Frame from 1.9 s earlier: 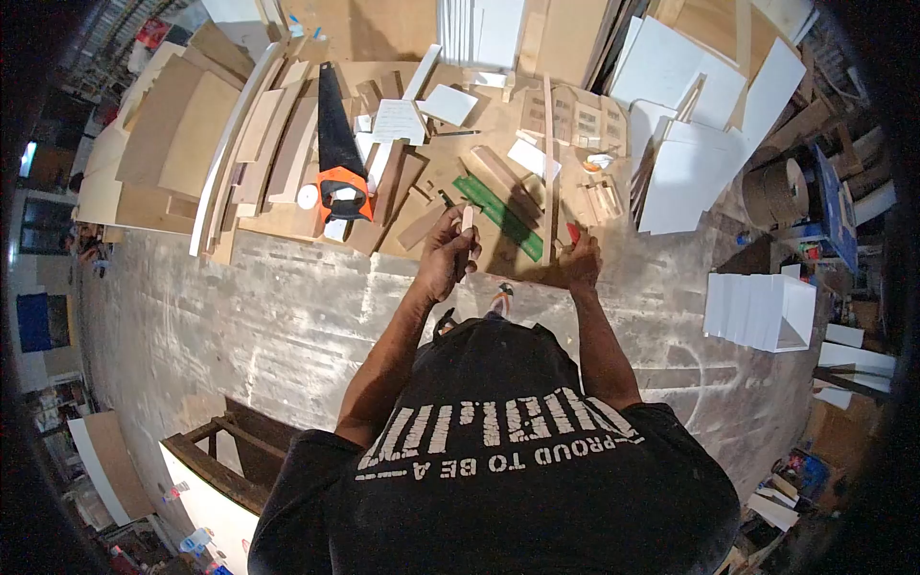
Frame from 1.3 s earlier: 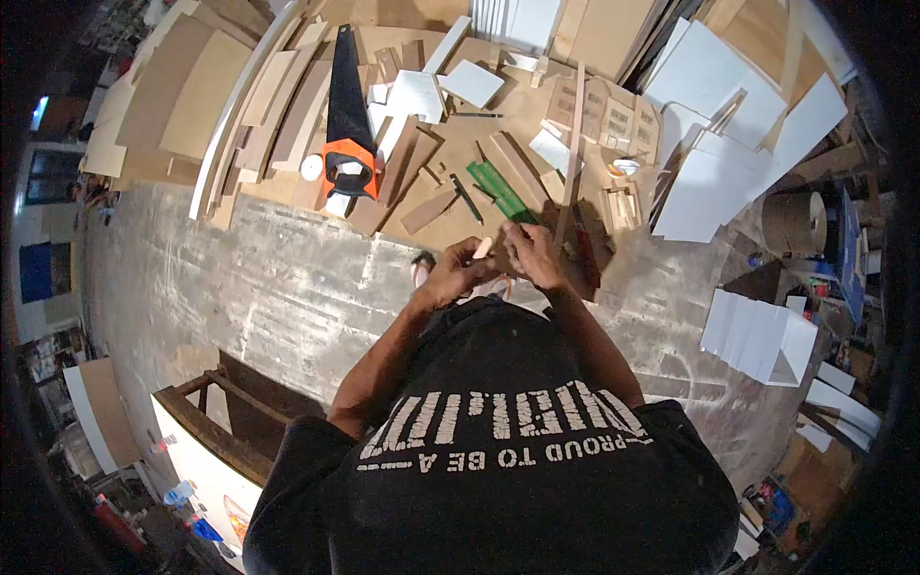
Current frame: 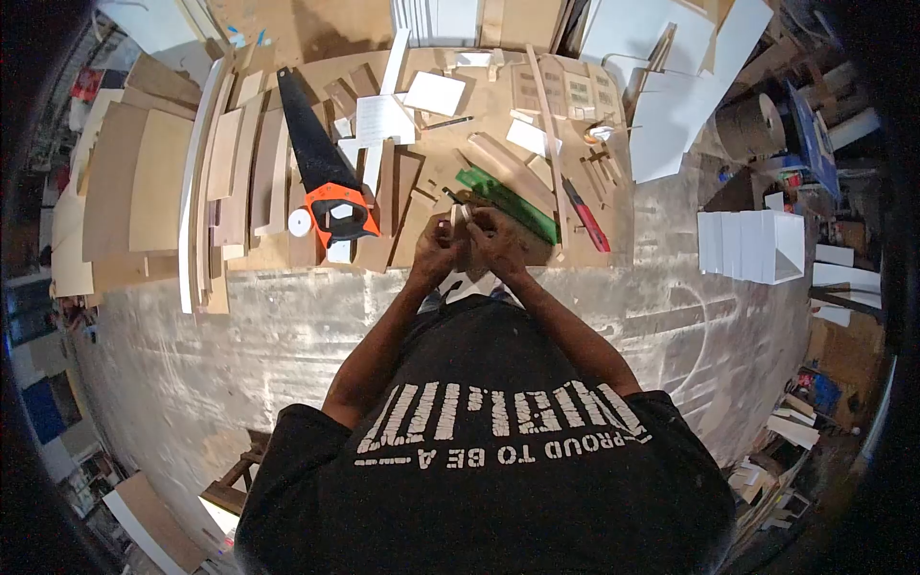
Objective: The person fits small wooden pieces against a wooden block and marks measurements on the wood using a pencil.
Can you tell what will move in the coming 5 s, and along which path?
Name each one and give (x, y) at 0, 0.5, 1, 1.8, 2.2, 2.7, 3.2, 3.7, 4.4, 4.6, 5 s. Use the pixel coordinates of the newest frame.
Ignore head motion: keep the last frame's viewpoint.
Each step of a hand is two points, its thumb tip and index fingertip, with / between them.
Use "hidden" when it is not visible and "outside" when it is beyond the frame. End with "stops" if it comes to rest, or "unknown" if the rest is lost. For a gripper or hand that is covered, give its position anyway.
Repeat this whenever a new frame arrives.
long wooden block: (461, 234) (467, 229) (465, 217) (467, 207) (469, 207) (469, 207) (470, 208) (484, 225) (458, 244) stops
small pale wooden piece: (457, 216) (459, 211) (449, 210) (440, 192) (442, 192) (440, 191) (441, 192) hidden hidden hidden hidden
left hand: (465, 237)/(457, 221) (460, 220)/(467, 212) (463, 218)/(457, 196) (450, 197)/(440, 187) (452, 199)/(441, 189) (454, 198)/(443, 190) (443, 194)/(433, 186) (451, 228)/(454, 223) (438, 234)/(432, 237) (436, 240)/(426, 235) (433, 245)/(438, 239)
right hand: (470, 221)/(471, 213) (470, 224)/(472, 211) (477, 227)/(478, 212) (486, 234)/(495, 215) (493, 230)/(498, 215) (498, 234)/(500, 220) (493, 233)/(505, 214) (512, 217)/(515, 208) (488, 243)/(494, 237) (486, 244)/(498, 241) (487, 240)/(491, 234)

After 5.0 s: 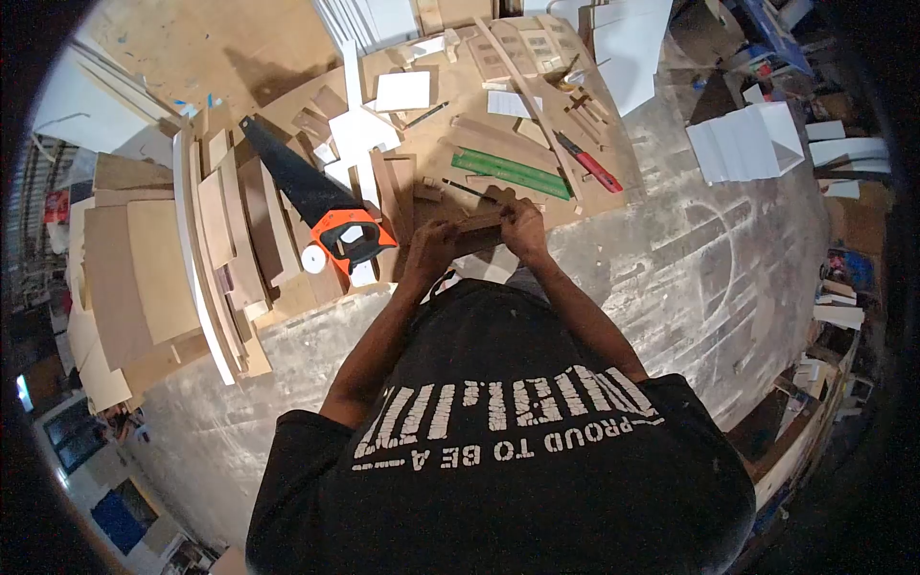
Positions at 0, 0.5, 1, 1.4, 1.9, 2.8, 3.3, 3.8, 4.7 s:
long wooden block: (479, 229) (476, 232) (478, 227) (479, 227) (460, 236) (477, 233) (474, 232) (469, 231) (484, 226)
short thin wooden stick: (427, 200) (427, 200) (427, 200) (427, 200) (419, 194) (504, 220) (503, 217) (500, 216) hidden
left hand: (452, 238)/(455, 230) (450, 240)/(449, 227) (452, 233)/(443, 229) (451, 230)/(440, 228) (452, 225)/(444, 220) (453, 230)/(446, 228) (461, 229)/(449, 229) (448, 229)/(439, 226) (474, 186)/(477, 180)
right hand: (503, 216)/(505, 208) (501, 217)/(503, 211) (506, 215)/(510, 209) (506, 215)/(507, 208) (430, 198)/(425, 190) (510, 219)/(510, 214) (510, 217)/(512, 217) (507, 217)/(512, 215) (500, 214)/(509, 213)

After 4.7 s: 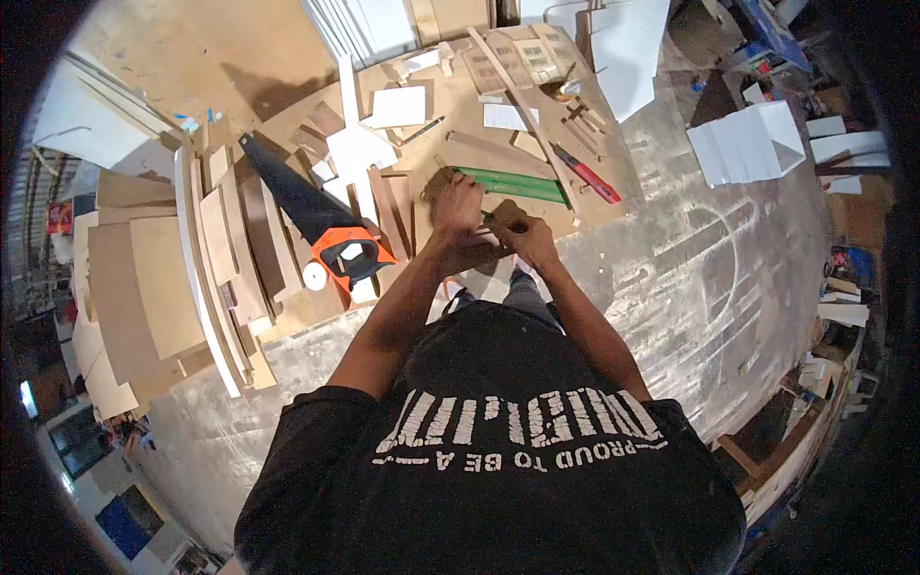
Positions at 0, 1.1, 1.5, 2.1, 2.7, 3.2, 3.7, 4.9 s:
long wooden block: (482, 241) (471, 239) (478, 238) (478, 238) (478, 238) (478, 238) (478, 238) (463, 247)
small pale wooden piece: hidden (429, 173) (430, 175) (478, 185) (407, 235) (412, 253) hidden hidden
small flat wooden strip: hidden hidden hidden hidden (446, 163) (457, 171) (469, 207) (466, 232)
left hand: (472, 201)/(474, 195) (426, 183)/(425, 153) (432, 191)/(427, 158) (477, 201)/(478, 182) (417, 243)/(414, 235) (422, 265)/(419, 261) (447, 259)/(439, 261) (446, 271)/(430, 259)
right hand: (497, 230)/(506, 228) (502, 232)/(490, 204) (513, 207)/(517, 196) (485, 196)/(487, 191) (452, 171)/(455, 159) (458, 168)/(459, 164) (481, 206)/(481, 199) (485, 251)/(471, 236)

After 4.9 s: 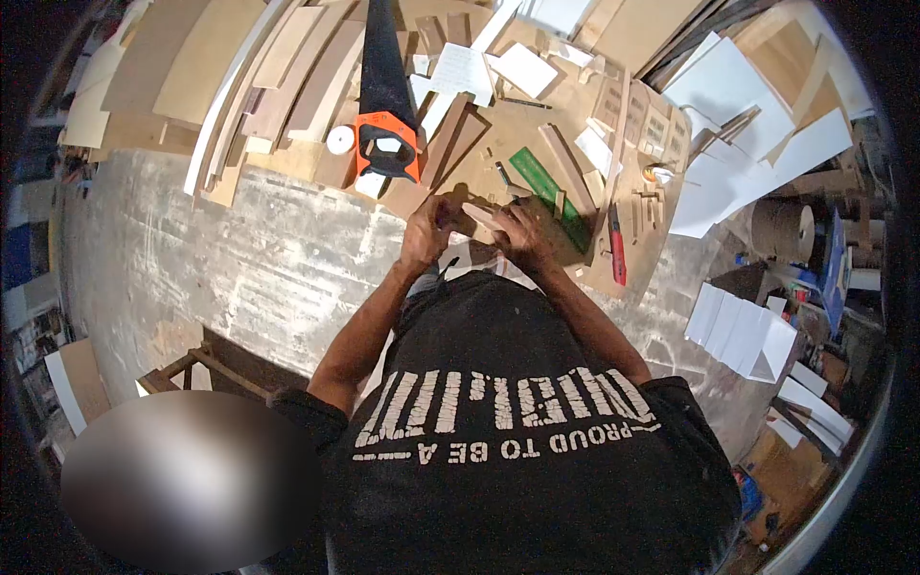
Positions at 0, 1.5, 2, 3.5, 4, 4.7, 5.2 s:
small flat wooden strip: (496, 207) hidden hidden (562, 206) (562, 206) (562, 206) (563, 197)
left hand: (452, 224)/(448, 204) (462, 207)/(468, 200) (458, 217)/(469, 196) (465, 216)/(471, 209) (456, 217)/(465, 204) stops
right hand: (497, 234)/(496, 214) (517, 239)/(531, 212) (513, 212)/(513, 184) (517, 240)/(531, 234) (514, 243)/(531, 224) (537, 241)/(546, 237) (553, 207)/(562, 205)

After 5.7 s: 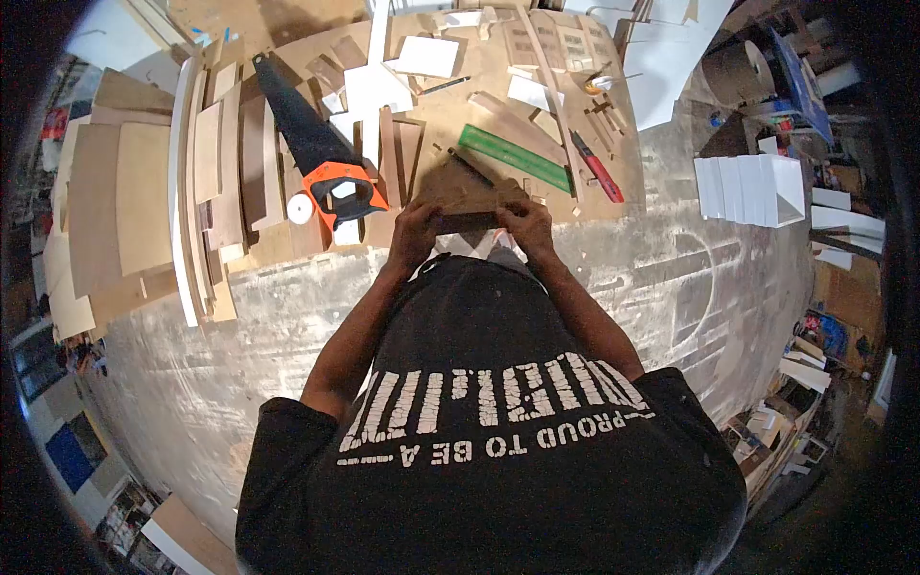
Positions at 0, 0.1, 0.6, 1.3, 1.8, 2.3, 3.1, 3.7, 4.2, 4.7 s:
right hand: (500, 211)/(506, 203) (499, 214)/(505, 209) (500, 209)/(502, 206) (498, 208)/(499, 210) (498, 208)/(501, 211) (500, 208)/(503, 214) (500, 211)/(508, 207) (510, 193)/(521, 182) (514, 198)/(517, 190) (499, 211)/(498, 202)

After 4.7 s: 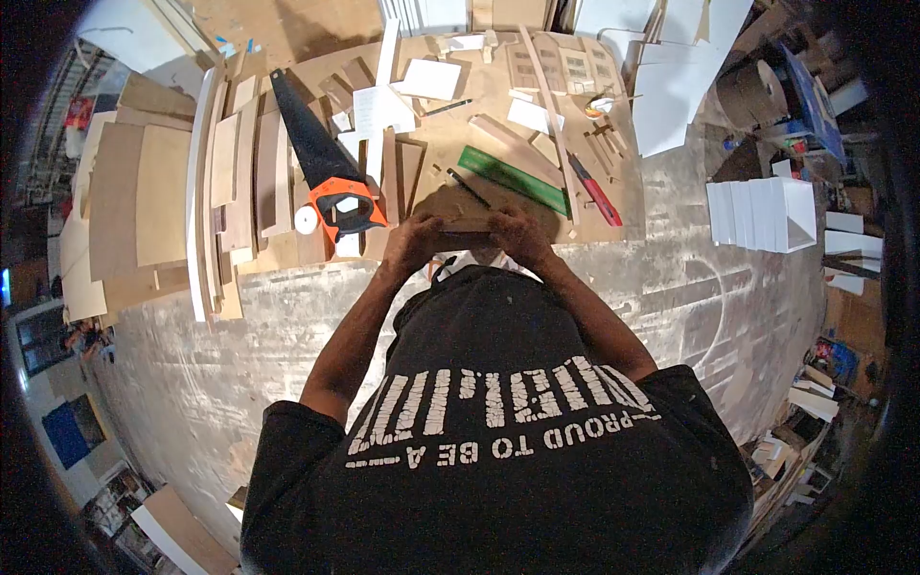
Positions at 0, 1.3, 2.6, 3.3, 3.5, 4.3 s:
long wooden block: (464, 230) (464, 229) (477, 222) (503, 222) (509, 221) (524, 197)
left hand: (437, 236)/(438, 228) (434, 231)/(438, 223) (446, 238)/(451, 238) (494, 209)/(474, 193) (498, 205)/(480, 192) (498, 182)/(487, 190)
right hand: (493, 231)/(493, 223) (492, 229)/(493, 222) (499, 233)/(495, 212) (529, 233)/(524, 220) (535, 235)/(526, 218) (528, 214)/(533, 186)

